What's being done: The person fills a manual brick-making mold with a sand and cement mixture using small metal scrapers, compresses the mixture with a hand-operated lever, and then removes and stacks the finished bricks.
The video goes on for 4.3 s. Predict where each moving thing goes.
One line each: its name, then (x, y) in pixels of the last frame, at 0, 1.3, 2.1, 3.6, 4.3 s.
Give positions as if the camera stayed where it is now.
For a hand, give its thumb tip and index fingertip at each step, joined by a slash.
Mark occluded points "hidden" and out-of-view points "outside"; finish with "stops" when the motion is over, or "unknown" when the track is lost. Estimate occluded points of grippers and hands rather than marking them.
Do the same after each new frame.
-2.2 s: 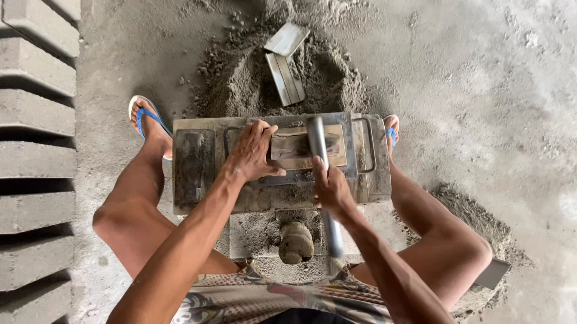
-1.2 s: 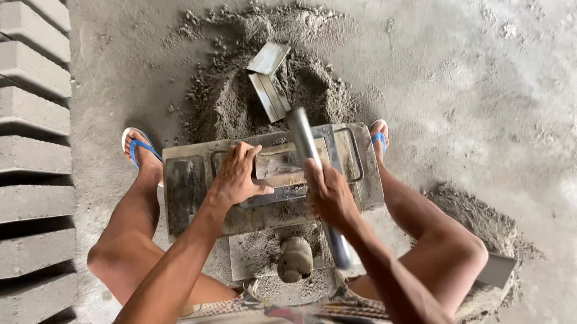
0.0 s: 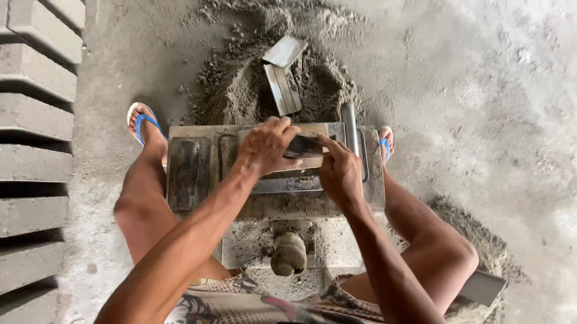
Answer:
wooden press block with handle: (296, 147) (157, 260) stops
flat metal trowel: (483, 288) (483, 288) (483, 288) (413, 246) (555, 192)
left hand: (294, 163)/(291, 138) (115, 177)/(102, 164) (344, 127)/(354, 113) (470, 197)/(447, 203) (394, 113)/(395, 102)
right hand: (328, 160)/(314, 138) (116, 204)/(90, 195) (357, 118)/(368, 105) (388, 255)/(383, 269) (487, 206)/(502, 210)

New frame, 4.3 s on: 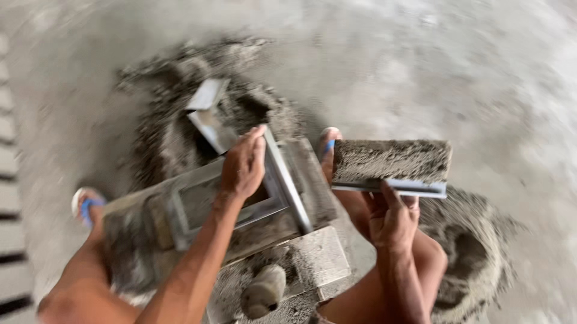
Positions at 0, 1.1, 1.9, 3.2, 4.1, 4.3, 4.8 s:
flat metal trowel: (390, 169) (125, 242) (227, 150) (190, 184) (254, 135) (240, 137) (251, 157)
left hand: (259, 144)/(265, 132) (113, 220)/(120, 192) (179, 204)/(176, 185) (95, 243)/(99, 213) (180, 203)/(178, 181) (181, 202)/(179, 181) (176, 204)/(175, 181)
right hand: (384, 190)/(398, 188) (179, 234)/(192, 193) (257, 166)/(268, 139) (229, 190)/(247, 183) (278, 155)/(297, 155) (270, 150)/(285, 145) (275, 172)/(287, 160)

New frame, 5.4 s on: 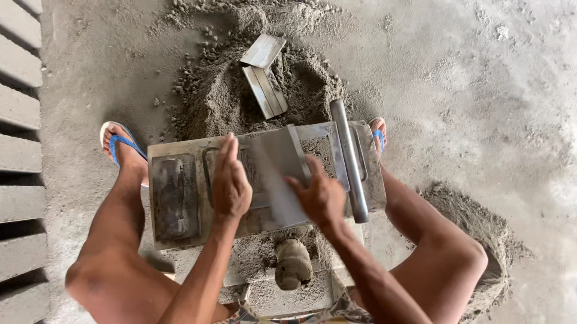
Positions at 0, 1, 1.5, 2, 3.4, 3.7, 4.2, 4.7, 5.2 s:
steel pipe: (349, 162) (349, 162) (349, 162) (349, 162) (349, 162) (349, 162) (349, 162) (375, 154) (377, 159)
flat metal trowel: (283, 176) (292, 159) (252, 179) (352, 159) (490, 271) stops
dark metal press lid: (174, 197) (174, 197) (174, 197) (174, 197) (174, 197) (189, 196) (191, 193) (300, 165) (294, 165)
left hand: (234, 167)/(234, 143) (229, 162)/(231, 137) (187, 173)/(192, 145) (326, 163)/(334, 148) (291, 166)/(290, 165) (211, 182)/(179, 186) (207, 186)/(181, 185) (317, 185)/(303, 160) (317, 183)/(302, 158)
right hand: (284, 185)/(303, 165) (287, 164)/(308, 160) (254, 184)/(277, 161) (374, 175)/(392, 162) (332, 178)/(329, 166) (276, 180)/(273, 171) (386, 171)/(389, 170) (370, 168)/(365, 174) (375, 171)/(373, 171)

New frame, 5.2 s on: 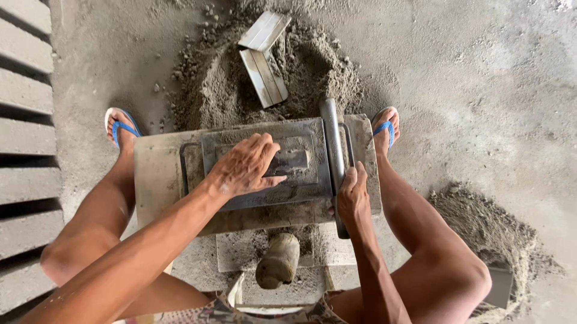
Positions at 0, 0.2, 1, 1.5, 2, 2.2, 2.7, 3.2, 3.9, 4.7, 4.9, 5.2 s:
steel pipe: (335, 168) (339, 196) (276, 195) (280, 177) (284, 195) (283, 210) (283, 206) (289, 213) (349, 180) stops
dark metal press lid: (270, 162) (271, 165) (258, 166) (259, 165) (263, 169) (272, 165) (271, 167) (272, 162) (274, 168) (274, 159) (265, 126) (273, 231)
metal brick mold with handles: (266, 165) (266, 165) (266, 165) (266, 165) (266, 165) (266, 165) (266, 165) (266, 165) (273, 168) (272, 158) (263, 125) (270, 229)
left hand: (285, 186)/(273, 157) (292, 185)/(277, 150) (254, 202)/(236, 152) (253, 203)/(236, 151) (256, 205)/(239, 155) (253, 203)/(238, 153) (259, 207)/(241, 157) (256, 208)/(240, 157) (195, 147)/(199, 161) (191, 165)/(201, 179) (192, 95)/(196, 108) (225, 165)/(220, 167)
right hand: (354, 175)/(356, 173) (355, 194)/(360, 181) (255, 172)/(262, 188) (255, 166)/(262, 180) (270, 180)/(275, 193) (263, 184)/(270, 201) (272, 189)/(276, 203) (275, 193)/(274, 215) (356, 183)/(368, 167) (318, 97)/(314, 102) (339, 99)/(335, 108) (359, 245)/(352, 243)

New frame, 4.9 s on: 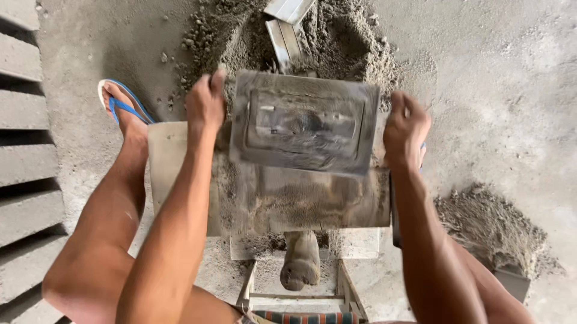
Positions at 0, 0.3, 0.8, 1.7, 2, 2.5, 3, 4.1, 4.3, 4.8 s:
dark metal press lid: (304, 124) (308, 242) (320, 300) (325, 306) (325, 306) (292, 273) (175, 185) (181, 191) stops
metal brick mold with handles: (304, 124) (308, 242) (319, 294) (300, 245) (300, 245) (300, 245) (300, 245) (300, 245) (300, 245) hidden
fresh cement brick: hidden hidden hidden (303, 288) (303, 288) (303, 288) (303, 288) (317, 275) (312, 234) hidden
left hand: (224, 84)/(223, 96) (261, 170)/(249, 166) (236, 261)/(241, 278) (296, 304)/(290, 292) outside/(321, 299) (298, 290)/(282, 258) (200, 189)/(173, 184) (248, 261)/(270, 258) (213, 225)/(250, 214) unknown
right hand: (398, 102)/(389, 109) (403, 265)/(394, 260) (405, 263)/(389, 265) outside/(380, 302) outside/(368, 321) (326, 312)/(324, 273) (198, 168)/(178, 140) (375, 265)/(356, 263) (356, 247)/(352, 230) unknown

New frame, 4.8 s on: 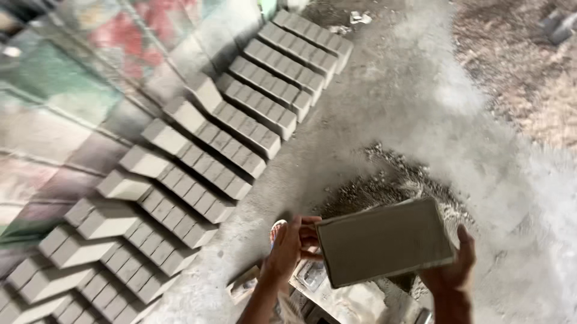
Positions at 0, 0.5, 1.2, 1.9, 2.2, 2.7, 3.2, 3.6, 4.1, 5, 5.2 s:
fresh cement brick: (385, 241) (305, 115) outside (243, 76) (235, 80) (229, 76) (226, 73) (226, 73) hidden hidden hidden
black rectangular base plate: hidden (281, 151) (267, 24) (259, 88) (247, 92) (242, 88) (243, 89) (253, 74) (296, 59) (428, 171) (453, 203)
left hand: (299, 222)/(322, 229) (257, 149)/(274, 154) (242, 5)/outside (235, 87)/(231, 87) (225, 86)/(224, 88) (222, 86)/(226, 95) (228, 94)/(231, 100) (235, 80)/(238, 83) (272, 85)/(279, 93) (412, 142)/(399, 151) (458, 168)/(446, 174)
right hand: (458, 232)/(414, 223) (327, 91)/(315, 101) outside (245, 72)/(241, 76) (240, 79)/(239, 87) (232, 73)/(234, 82) (242, 78)/(241, 83) (248, 60)/(250, 68) (303, 40)/(306, 42) (453, 195)/(454, 204) (455, 240)/(459, 247)

